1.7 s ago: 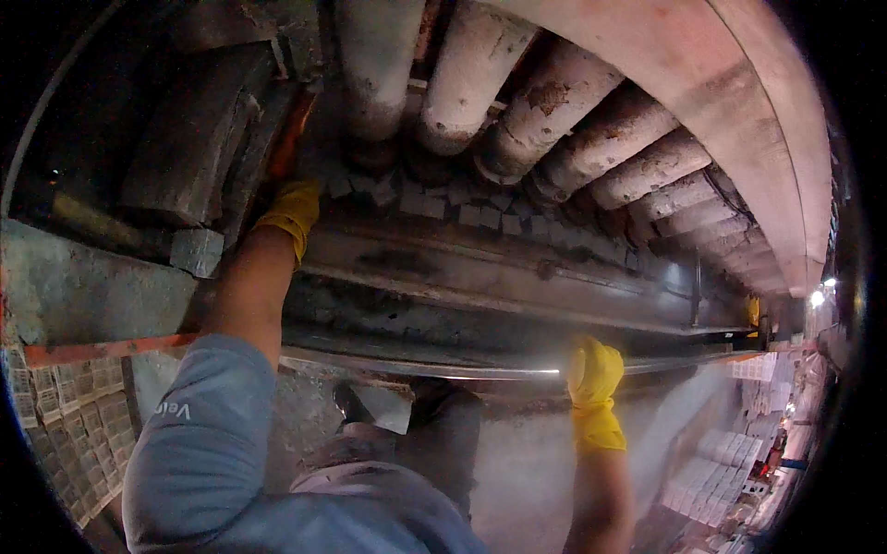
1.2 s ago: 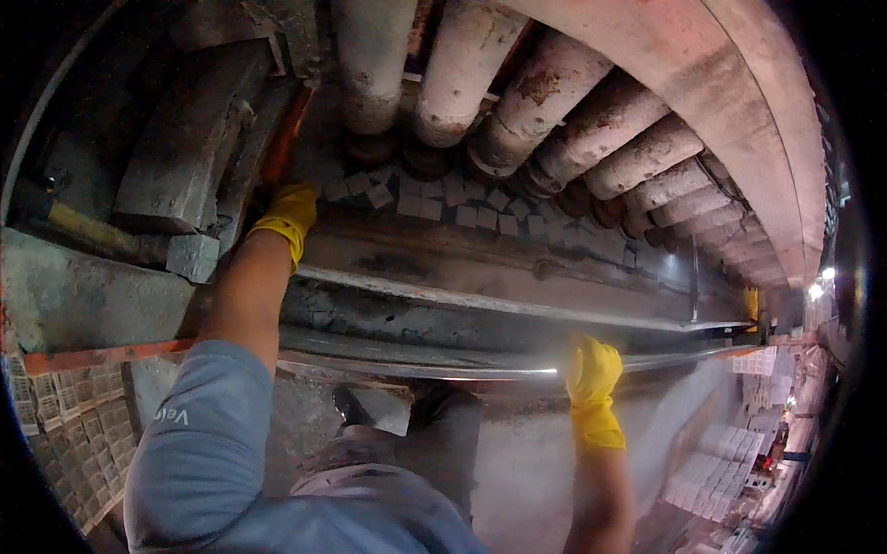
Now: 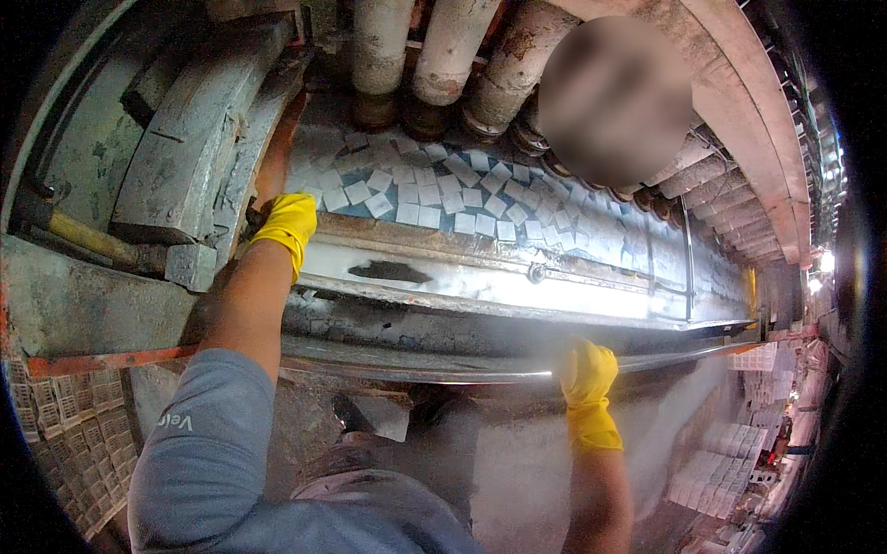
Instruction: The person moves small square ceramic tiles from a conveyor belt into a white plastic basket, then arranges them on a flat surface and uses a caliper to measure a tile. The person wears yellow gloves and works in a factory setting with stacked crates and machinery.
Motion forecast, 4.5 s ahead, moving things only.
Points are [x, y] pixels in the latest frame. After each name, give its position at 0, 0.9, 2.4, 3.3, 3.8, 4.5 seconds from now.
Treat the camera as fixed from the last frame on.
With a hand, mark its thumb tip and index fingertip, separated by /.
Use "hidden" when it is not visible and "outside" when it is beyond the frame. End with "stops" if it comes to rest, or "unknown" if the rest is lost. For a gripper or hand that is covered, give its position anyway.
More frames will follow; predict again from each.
left hand: [303, 213]/[305, 208] [306, 212]/[311, 198] [306, 168]/[311, 156] [328, 167]/[328, 159] [315, 265]/[306, 222] [318, 287]/[304, 234]
right hand: [565, 349]/[572, 337] [564, 345]/[571, 334] [566, 269]/[572, 262] [555, 230]/[566, 234] [565, 258]/[574, 264] [514, 234]/[526, 232]

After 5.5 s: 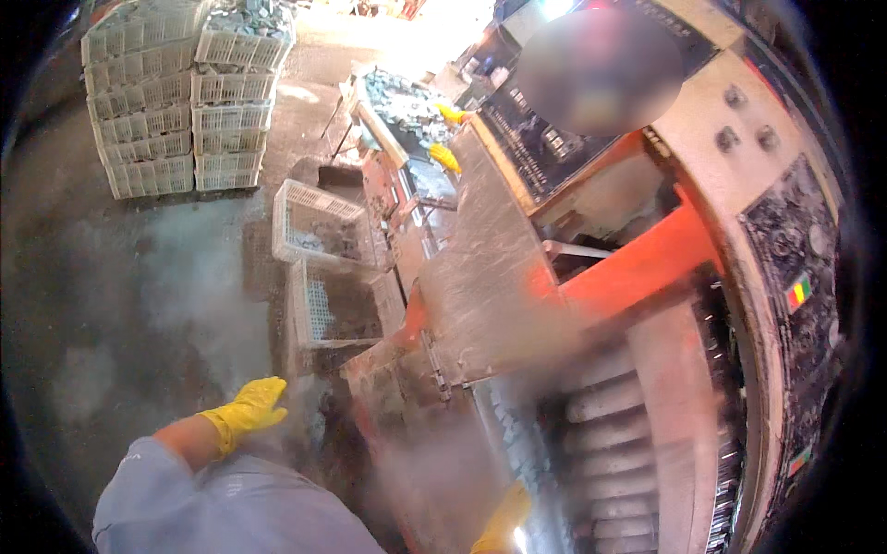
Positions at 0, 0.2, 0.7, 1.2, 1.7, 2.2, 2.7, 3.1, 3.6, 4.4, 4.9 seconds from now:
left hand: [282, 412]/[278, 384] [282, 413]/[279, 392] [181, 406]/[171, 389] [129, 374]/[120, 369] [162, 243]/[157, 231] [148, 254]/[138, 251] [312, 139]/[316, 129] [415, 178]/[431, 170] [422, 209]/[435, 198] [423, 222]/[441, 216] [420, 226]/[440, 220]
right hand: [518, 483]/[514, 494] [508, 483]/[506, 489] [506, 486]/[511, 487] [411, 482]/[426, 492] [338, 361]/[358, 374] [429, 243]/[436, 261] [432, 228]/[433, 240] [431, 222]/[432, 242] stops

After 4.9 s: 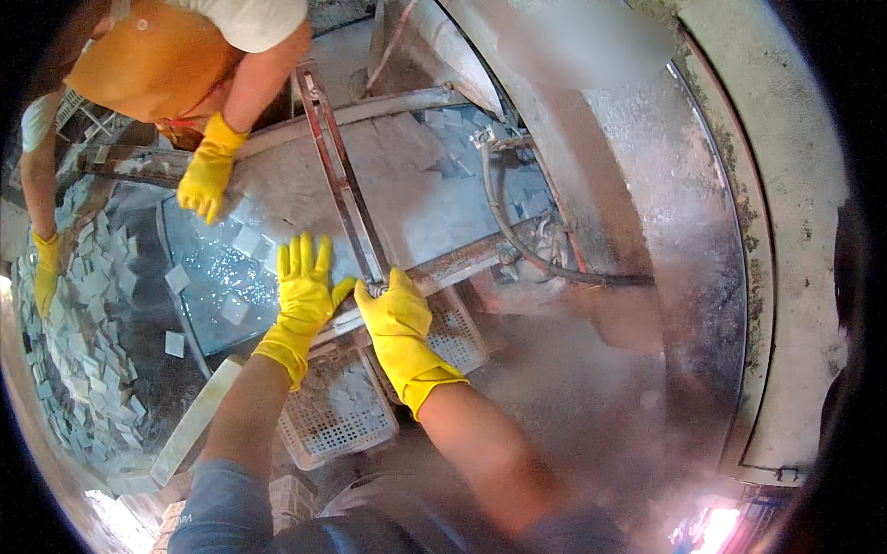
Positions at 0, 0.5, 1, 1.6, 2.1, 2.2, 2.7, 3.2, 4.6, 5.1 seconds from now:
left hand: [350, 281]/[324, 238] [352, 288]/[326, 241] [349, 283]/[327, 238] [386, 221]/[367, 183] [398, 262]/[393, 224] [374, 290]/[363, 248] [153, 424]/[122, 417] [113, 385]/[93, 399] [110, 365]/[106, 361] [108, 361]/[105, 353]
right hand: [358, 282]/[393, 272] [421, 199]/[460, 177] [448, 225]/[486, 212] [450, 235]/[486, 226] [452, 232]/[485, 222] [456, 236]/[487, 225] [429, 243]/[438, 221] [378, 256]/[408, 240] [375, 258]/[402, 243] [376, 261]/[401, 245]

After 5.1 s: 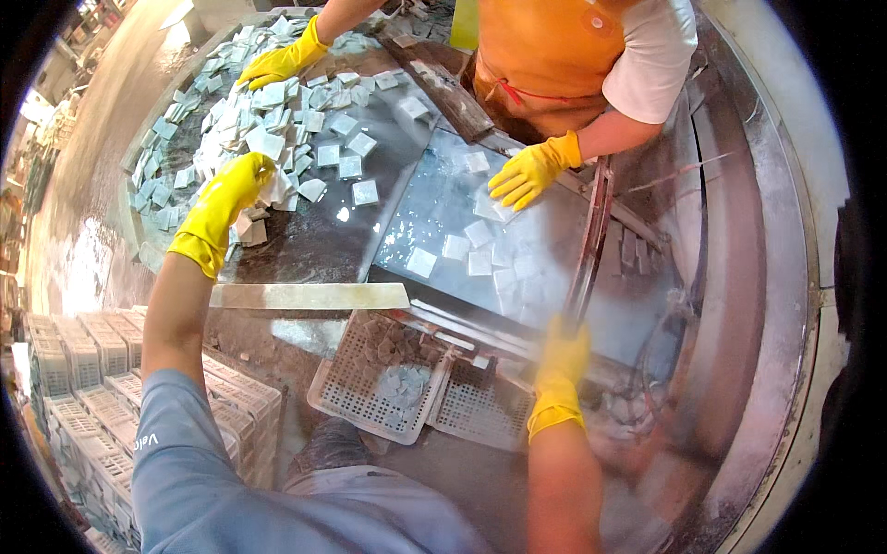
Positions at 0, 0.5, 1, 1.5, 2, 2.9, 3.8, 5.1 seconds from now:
bunch of broken tile pieces: [272, 173] [271, 160] [314, 186] [311, 207] [343, 256] [402, 363] hidden hidden
left hand: [266, 177]/[268, 169] [269, 166]/[273, 161] [311, 192]/[314, 177] [316, 216]/[311, 196] [333, 267]/[337, 239] [303, 266]/[295, 228] [414, 221]/[405, 179] [407, 234]/[406, 194]

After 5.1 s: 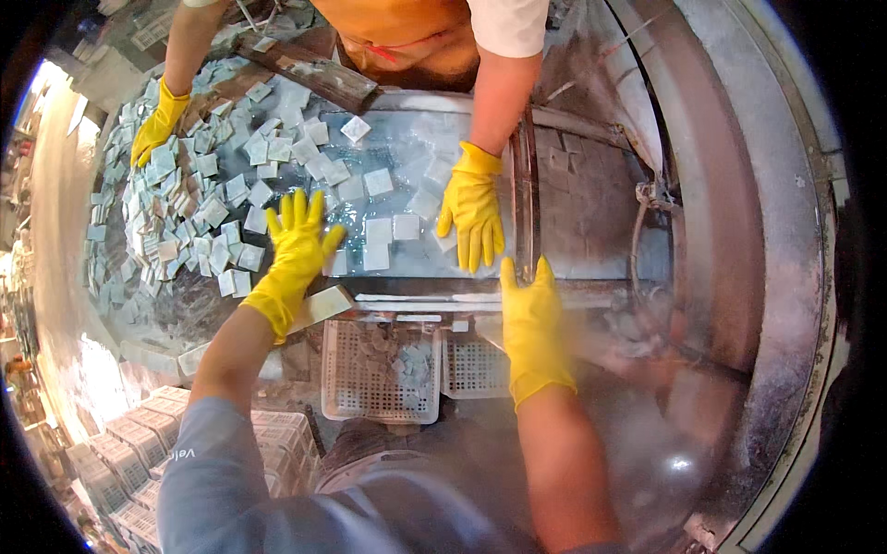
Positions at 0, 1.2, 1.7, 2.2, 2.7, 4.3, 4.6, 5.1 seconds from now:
triangular tile shard: hidden hidden hidden hidden hidden hidden [390, 210] [384, 291]
left hand: [336, 229]/[319, 191] [417, 230]/[391, 188] [332, 203]/[326, 176] [449, 243]/[420, 198] [446, 263]/[435, 214] [433, 250]/[429, 213] [392, 207]/[388, 183] [386, 297]/[387, 284]

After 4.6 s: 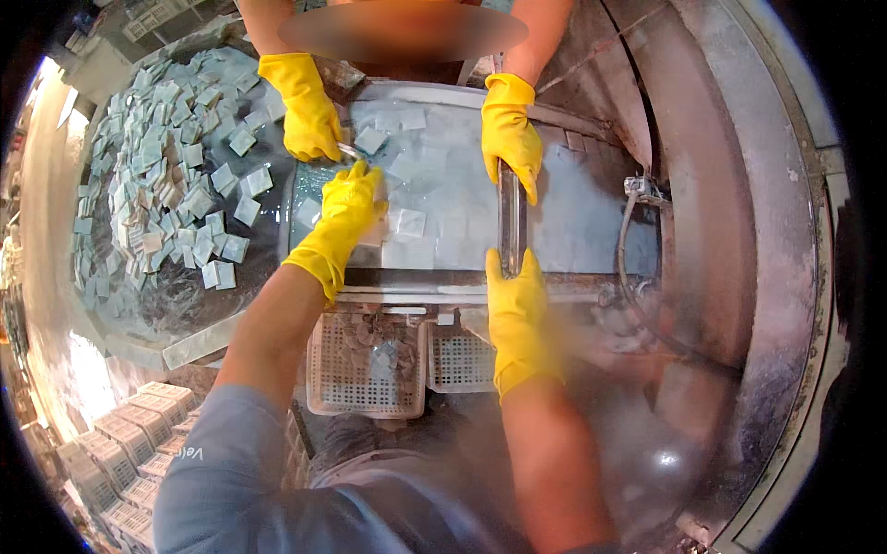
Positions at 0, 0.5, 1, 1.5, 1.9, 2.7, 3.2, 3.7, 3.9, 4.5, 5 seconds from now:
triangular tile shard: [378, 202] [370, 283] [372, 280] [372, 280] hidden hidden hidden hidden hidden hidden hidden
left hand: [380, 199]/[377, 175] [373, 289]/[373, 276] [404, 209]/[403, 197] [372, 214]/[367, 177] [403, 252]/[382, 212] [458, 290]/[434, 243] [268, 185]/[240, 164] [274, 241]/[250, 201] [294, 213]/[259, 182] [367, 222]/[351, 178] [388, 231]/[370, 185]

